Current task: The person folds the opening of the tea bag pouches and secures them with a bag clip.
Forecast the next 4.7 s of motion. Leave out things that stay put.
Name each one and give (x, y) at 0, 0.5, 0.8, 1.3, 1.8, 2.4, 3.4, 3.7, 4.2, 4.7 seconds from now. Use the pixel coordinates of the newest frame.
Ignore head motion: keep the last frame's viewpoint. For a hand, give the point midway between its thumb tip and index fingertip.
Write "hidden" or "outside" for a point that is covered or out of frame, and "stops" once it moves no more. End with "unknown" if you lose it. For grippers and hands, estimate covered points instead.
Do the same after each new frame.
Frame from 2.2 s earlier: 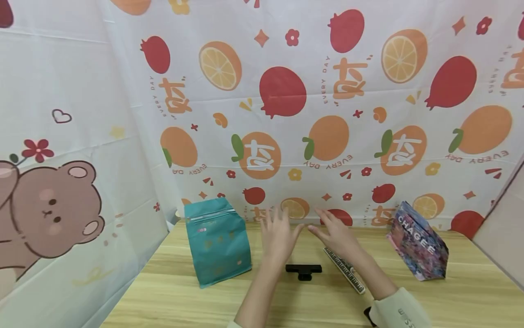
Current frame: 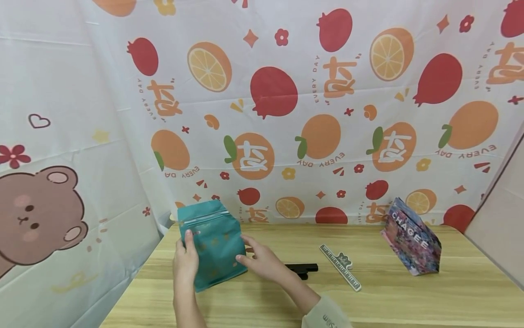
teal tea pouch: (213, 244) (213, 244) (213, 244) (219, 245) (221, 244) (221, 243) (229, 244) (233, 244) (239, 245) (242, 244)
left hand: (167, 235) (167, 240) (168, 240) (174, 240) (178, 240) (188, 246) (196, 243) unknown
right hand: (223, 247) (226, 248) (228, 250) (232, 253) (233, 246) (231, 240) (239, 244) (243, 244) (249, 246) (252, 244)

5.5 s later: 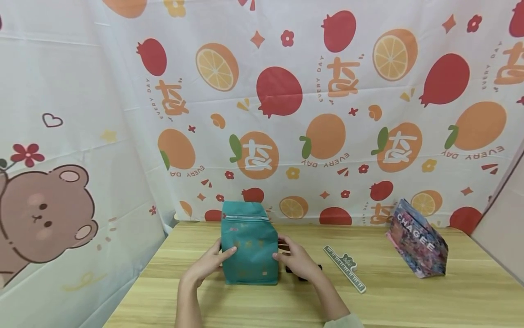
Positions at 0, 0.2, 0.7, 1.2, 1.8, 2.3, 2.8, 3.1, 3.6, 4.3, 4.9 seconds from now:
right hand: (259, 245) (261, 245) (261, 245) (262, 245) (263, 245) (263, 242) (263, 225) (263, 223) (261, 221) (257, 222) (254, 222)

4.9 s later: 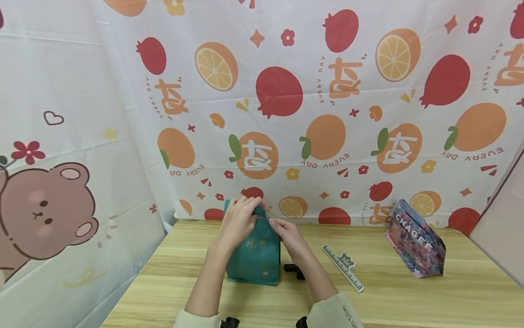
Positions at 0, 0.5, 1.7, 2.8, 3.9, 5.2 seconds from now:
right hand: (253, 221) (252, 224) (251, 226) stops

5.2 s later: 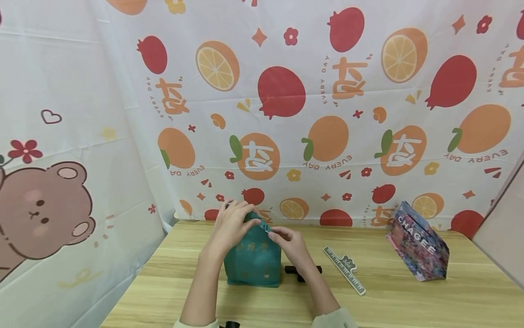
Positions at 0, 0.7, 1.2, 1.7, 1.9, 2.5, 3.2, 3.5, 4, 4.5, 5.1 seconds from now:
right hand: (254, 232) (245, 226) (244, 225) (245, 226) (245, 226) (245, 223) (247, 225) (249, 228) (249, 229) (251, 233) (252, 235)

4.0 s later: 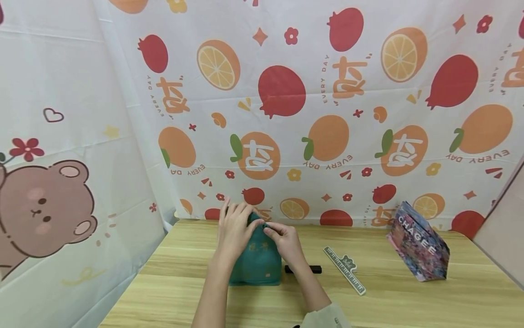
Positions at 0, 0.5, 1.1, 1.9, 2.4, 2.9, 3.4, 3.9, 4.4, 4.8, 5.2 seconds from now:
right hand: (249, 228) (251, 232) (252, 234) (254, 238) (251, 236) (247, 230) (246, 227) (246, 222) (245, 224) (246, 225) (248, 227)

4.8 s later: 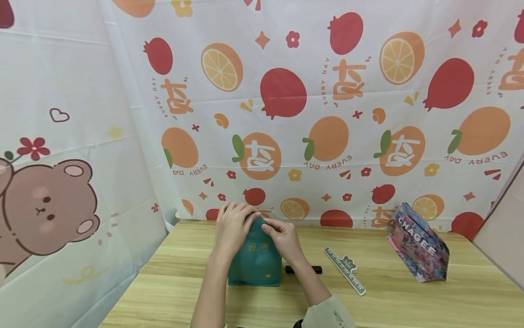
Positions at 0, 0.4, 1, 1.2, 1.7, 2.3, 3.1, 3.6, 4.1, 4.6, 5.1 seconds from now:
right hand: (247, 223) (249, 226) (249, 226) (250, 227) (252, 230) (257, 236) (260, 239) (257, 237) (250, 227) (250, 228) (247, 222)

